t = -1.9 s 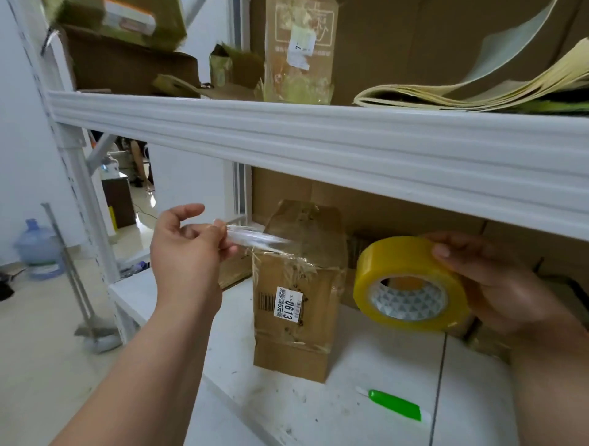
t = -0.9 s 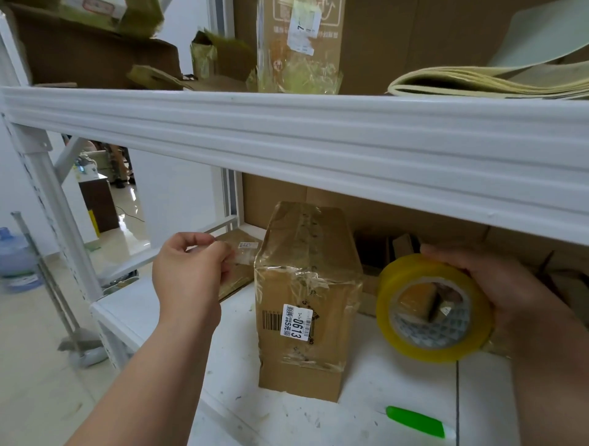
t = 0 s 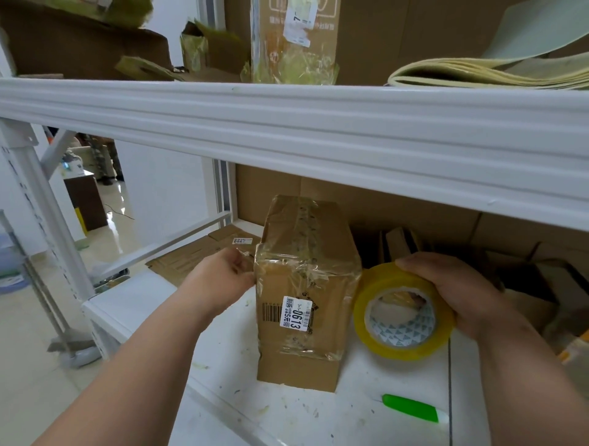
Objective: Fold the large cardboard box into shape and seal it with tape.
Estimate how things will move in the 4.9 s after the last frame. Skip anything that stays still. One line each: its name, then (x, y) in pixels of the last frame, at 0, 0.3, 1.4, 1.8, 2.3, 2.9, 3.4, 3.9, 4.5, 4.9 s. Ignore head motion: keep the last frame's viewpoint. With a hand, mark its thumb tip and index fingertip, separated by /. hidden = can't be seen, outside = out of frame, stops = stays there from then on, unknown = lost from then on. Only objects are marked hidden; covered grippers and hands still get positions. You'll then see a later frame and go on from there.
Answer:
large cardboard box with shipping labels: (306, 290) (309, 291) (296, 274) (290, 259) (285, 261) (285, 255) stops
yellow roll of packing tape: (402, 312) (402, 311) (350, 319) (313, 313) (280, 330) (285, 358) (286, 353) (293, 349) stops
green utility knife: (410, 407) (410, 407) (410, 407) (410, 407) (410, 407) (410, 407) (396, 400) (386, 395) (343, 303) (300, 301)
left hand: (257, 270)/(249, 270) (283, 242)/(287, 227) (286, 274)/(303, 239) (292, 256)/(278, 233) (266, 248)/(273, 236) (260, 285)/(235, 287) (271, 304)/(272, 308) (276, 302)/(279, 307) (273, 300)/(277, 303) (269, 302)/(276, 304)
right hand: (392, 259)/(397, 275) (393, 255)/(389, 264) (378, 306)/(352, 284) (336, 291)/(317, 274) (288, 338)/(281, 318) (295, 350)/(284, 344) (337, 341)/(333, 323) (395, 398)/(389, 384) (334, 302)/(336, 301) (286, 294)/(281, 288)

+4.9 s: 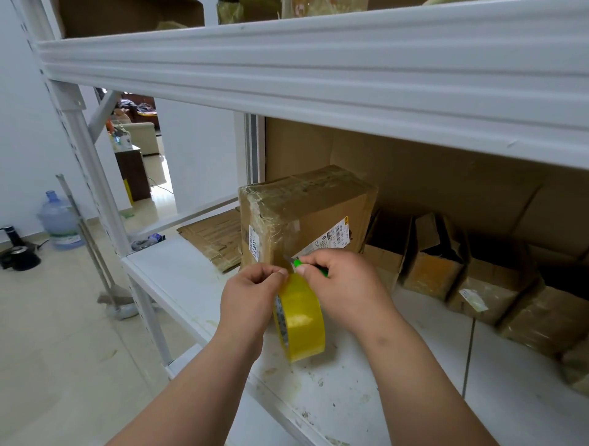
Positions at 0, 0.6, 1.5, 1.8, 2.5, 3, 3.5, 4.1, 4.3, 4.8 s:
large cardboard box with shipping labels: (306, 225) (306, 225) (306, 225) (306, 225) (306, 225) (306, 225) (306, 225) (291, 234) (281, 237) (289, 239)
yellow roll of packing tape: (299, 319) (298, 317) (294, 333) (293, 333) (297, 339) (287, 340) (304, 311) (271, 284) (308, 295) (294, 276)
green utility knife: (308, 267) (309, 258) hidden hidden hidden hidden hidden hidden (347, 335) (347, 335)
left hand: (282, 270)/(289, 273) (279, 271)/(285, 277) (293, 287)/(297, 288) (289, 287)/(289, 278) (276, 292)/(292, 291) (290, 287)/(292, 295) (261, 245)/(268, 221) (259, 195)/(245, 179) (262, 201)/(245, 178) (264, 206)/(263, 178)
right hand: (299, 262)/(294, 257) (301, 252)/(299, 257) (305, 285)/(304, 289) (301, 285)/(305, 299) (303, 288)/(307, 305) (299, 290)/(301, 292) (310, 283)/(307, 244) (279, 278)/(275, 229) (317, 259)/(296, 248) (294, 212)/(318, 250)

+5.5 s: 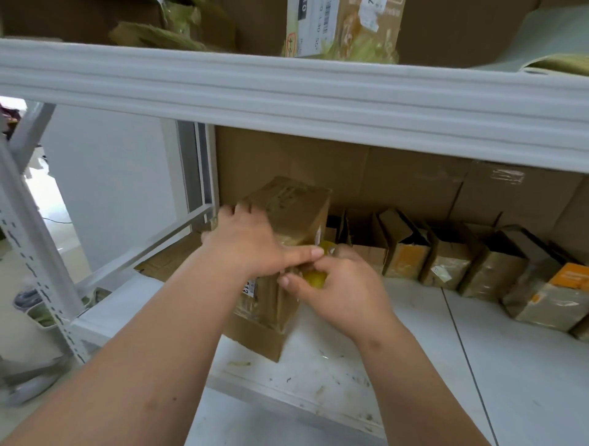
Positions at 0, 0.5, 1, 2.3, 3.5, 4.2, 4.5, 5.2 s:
large cardboard box with shipping labels: (281, 257) (288, 281) (298, 269) (353, 257) stops
yellow roll of packing tape: (318, 267) (404, 330) (361, 307) (452, 313) (428, 349) (476, 269) (437, 275) (412, 290)
left hand: (325, 248)/(261, 213) (237, 257)/(265, 230) (303, 223)/(271, 213) (437, 289)/(446, 274) (361, 267)/(394, 257) (238, 194)/(231, 182) (237, 228)/(230, 217) (264, 227)/(279, 236)
right hand: (285, 275)/(299, 276) (391, 281)/(383, 281) (361, 297)/(343, 288) (436, 313)/(439, 259) (487, 377)/(403, 314) (488, 233)/(449, 232) (420, 235)/(408, 244) (365, 236)/(369, 258)

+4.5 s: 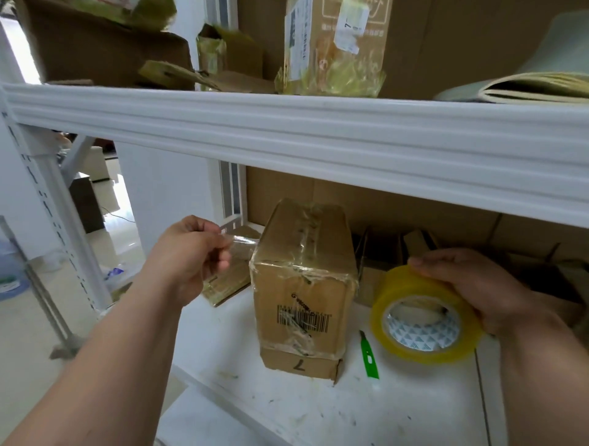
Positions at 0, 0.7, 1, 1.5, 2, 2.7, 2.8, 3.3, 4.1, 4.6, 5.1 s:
large cardboard box with shipping labels: (304, 287) (304, 287) (309, 288) (315, 287) (318, 285) (305, 264) (312, 261) (324, 270) (333, 271) stops
yellow roll of packing tape: (425, 315) (396, 328) (393, 330) (385, 328) (382, 329) (328, 332) (326, 335) (300, 335) (304, 378) (301, 359) (292, 355)
green utility knife: (368, 356) (368, 356) (368, 356) (368, 356) (368, 356) (368, 356) (368, 356) hidden hidden (357, 363) (335, 288)
left hand: (225, 244)/(216, 234) (250, 245)/(265, 255) (298, 270)/(271, 233) (281, 245)/(267, 233) (268, 246)/(270, 238) (315, 281)/(249, 220) (317, 284)/(270, 225) (286, 258)/(278, 225) (286, 302)/(290, 327) (280, 295)/(287, 306) (268, 288)/(275, 305)
right hand: (407, 268)/(398, 276) (348, 263)/(356, 287) (328, 270)/(358, 288) (331, 265)/(364, 286) (338, 279)/(351, 289) (319, 321)/(323, 285) (312, 317)/(323, 283) (316, 337)/(300, 324) (337, 333)/(325, 338) (381, 372)/(379, 360) (339, 284)/(334, 278)

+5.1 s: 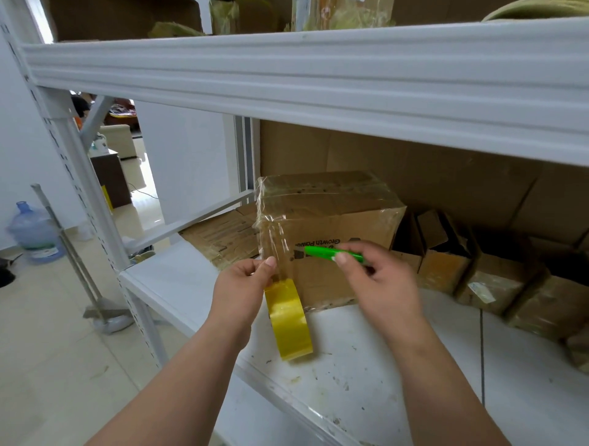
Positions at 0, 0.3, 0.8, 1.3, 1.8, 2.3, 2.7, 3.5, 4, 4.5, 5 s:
large cardboard box with shipping labels: (328, 237) (328, 237) (328, 237) (328, 237) (290, 227) (284, 225) (254, 215) hidden hidden outside outside
yellow roll of packing tape: (288, 319) (285, 319) (286, 314) (255, 306) (227, 278) (229, 268) (196, 258) hidden hidden outside outside
green utility knife: (331, 254) (284, 245) (287, 244) (349, 321) (361, 351) stops
left hand: (268, 255)/(276, 271) (271, 255)/(276, 272) (273, 257)/(275, 274) (247, 248)/(253, 261) (264, 213)/(230, 225) (252, 214)/(237, 222) (216, 222)/(207, 228) unknown
right hand: (336, 251)/(331, 244) (295, 245)/(290, 238) (297, 246)/(295, 242) (369, 316)/(362, 315) (339, 215)/(373, 182) (349, 213)/(373, 193) (357, 221)/(378, 195) unknown

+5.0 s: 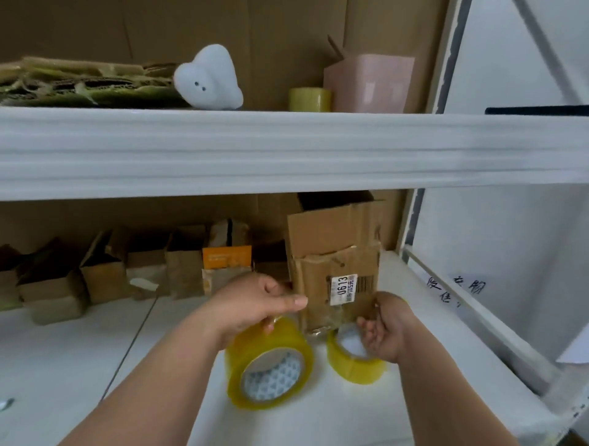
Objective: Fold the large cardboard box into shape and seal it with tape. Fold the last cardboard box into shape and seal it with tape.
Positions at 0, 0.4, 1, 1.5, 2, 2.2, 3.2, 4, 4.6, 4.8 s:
large cardboard box with shipping labels: (334, 265) (348, 254) (346, 250) (313, 259) (313, 259) hidden hidden hidden hidden hidden
yellow roll of packing tape: (270, 364) (294, 334) (293, 321) (172, 383) (60, 387) (85, 379) (96, 357) stops
left hand: (310, 302)/(281, 309) (331, 265)/(322, 282) (305, 278)/(308, 284) (161, 313)/(167, 321) outside outside outside outside outside outside
right hand: (373, 299)/(352, 304) (372, 284)/(356, 287) (350, 271)/(349, 267) (167, 317)/(164, 321) (38, 313)/(24, 325) (36, 364)/(20, 374) outside outside outside outside

